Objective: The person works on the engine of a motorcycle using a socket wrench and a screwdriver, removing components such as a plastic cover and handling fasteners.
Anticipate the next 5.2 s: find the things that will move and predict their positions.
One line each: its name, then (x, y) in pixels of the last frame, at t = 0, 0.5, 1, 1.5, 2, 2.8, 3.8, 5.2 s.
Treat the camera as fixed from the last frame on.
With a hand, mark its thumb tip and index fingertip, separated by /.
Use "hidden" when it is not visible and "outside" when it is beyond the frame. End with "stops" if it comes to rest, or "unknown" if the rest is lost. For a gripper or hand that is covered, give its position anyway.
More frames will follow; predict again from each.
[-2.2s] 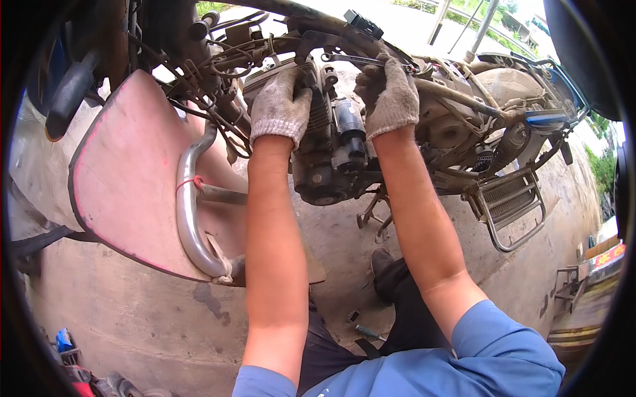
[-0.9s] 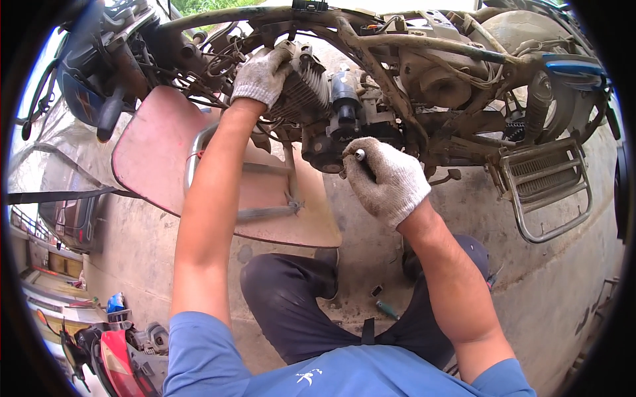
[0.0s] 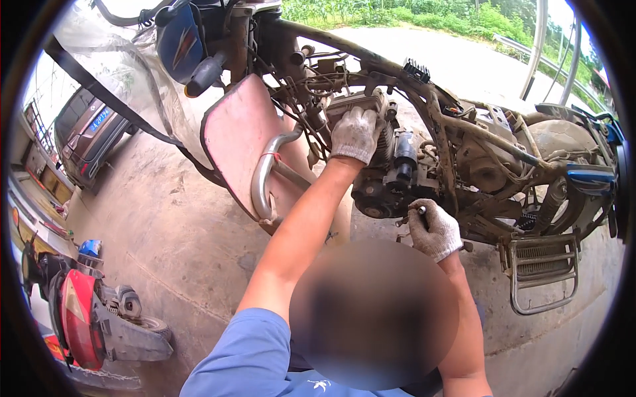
silver socket wrench: (410, 215) (402, 220) (385, 231) (404, 187) (391, 123) (397, 110) (355, 121) (333, 127)
left hand: (380, 125)/(371, 119) (328, 118)/(325, 114) (331, 116)/(326, 116) (335, 118)/(333, 117) (333, 117)/(330, 118) (327, 121)/(325, 119) (341, 125)/(338, 116) (335, 126)/(333, 117)
right hand: (414, 213)/(415, 208) (400, 220)/(404, 212) (387, 228)/(387, 223) (419, 184)/(420, 181) (394, 131)/(399, 125) (405, 115)/(407, 112) (362, 119)/(365, 120) (338, 132)/(339, 133)

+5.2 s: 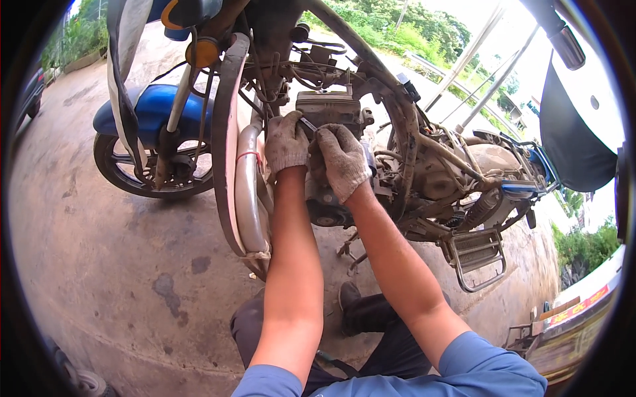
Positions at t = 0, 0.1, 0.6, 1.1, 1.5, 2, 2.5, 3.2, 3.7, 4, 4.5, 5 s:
silver socket wrench: (312, 127) (301, 128) (301, 134) (355, 115) (371, 217) (369, 236) (353, 242) (340, 253) (333, 257) hidden hidden hidden
left hand: (297, 124)/(295, 113) (293, 124)/(294, 113) (285, 123)/(291, 113) (294, 114)/(288, 113) (282, 110)/(270, 109) (275, 112)/(266, 109) (277, 112)/(270, 110) (281, 113)/(271, 111) (277, 113)/(267, 109) (275, 114)/(266, 109) (273, 114)/(265, 109) (279, 111)/(267, 110)
right hand: (321, 134)/(315, 134) (304, 140)/(304, 139) (296, 157)/(298, 153) (384, 124)/(373, 124) (392, 218)/(384, 220) (375, 242)/(372, 241) (360, 251)/(360, 250) (349, 258)/(349, 257) (340, 264)/(338, 261) (335, 270)/(335, 267) (330, 278)/(331, 274) (329, 275)/(331, 272)

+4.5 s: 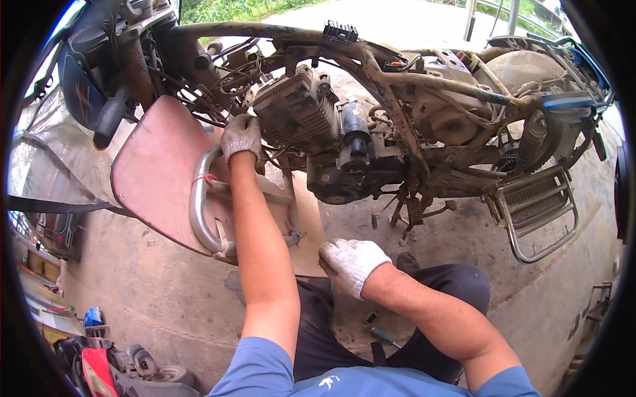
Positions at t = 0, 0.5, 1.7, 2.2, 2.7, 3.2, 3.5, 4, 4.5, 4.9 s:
right hand: (326, 262)/(332, 257) (327, 259)/(334, 255) (325, 266)/(328, 259) (329, 268)/(324, 259) (326, 270)/(324, 263) stops

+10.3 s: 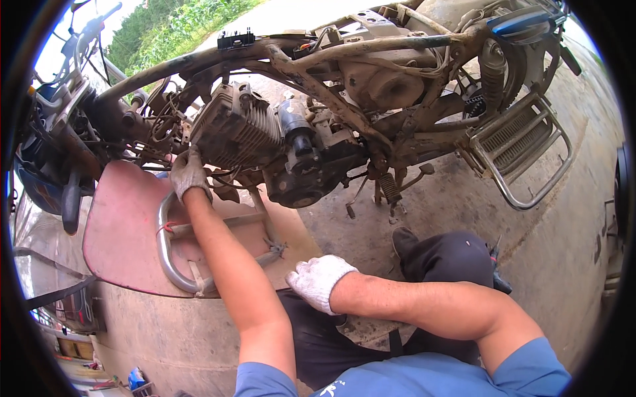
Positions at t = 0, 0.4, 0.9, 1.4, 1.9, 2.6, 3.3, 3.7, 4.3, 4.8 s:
left hand: (193, 148)/(193, 151) (189, 146)/(193, 148) (183, 153)/(184, 157) (193, 151)/(195, 151) (194, 151)/(193, 150) (193, 150)/(193, 149) (190, 146)/(190, 150) (169, 151)/(170, 153) (226, 115)/(220, 109) (219, 120)/(215, 113)

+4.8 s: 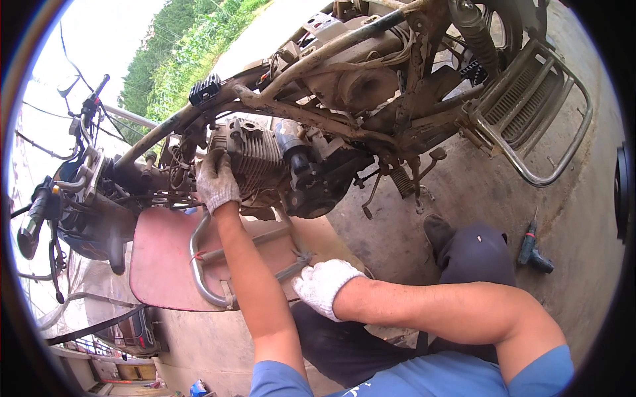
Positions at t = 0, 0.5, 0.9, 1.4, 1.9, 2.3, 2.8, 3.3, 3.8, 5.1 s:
silver socket wrench: hidden hidden (415, 238) (409, 259) stops
left hand: (225, 155)/(221, 150) (224, 141)/(218, 139) (226, 143)/(219, 135) (231, 139)/(225, 133) (253, 200)/(253, 188) (392, 263)/(395, 253) (392, 261)/(396, 249) (394, 273)/(398, 258) (397, 268)/(400, 256) (401, 263)/(404, 252)
right hand: (316, 292)/(311, 285) (397, 245)/(395, 240) (419, 247)/(419, 243) (394, 255)/(396, 248) (252, 153)/(255, 137) (244, 131)/(248, 120) (232, 135)/(240, 119) stops

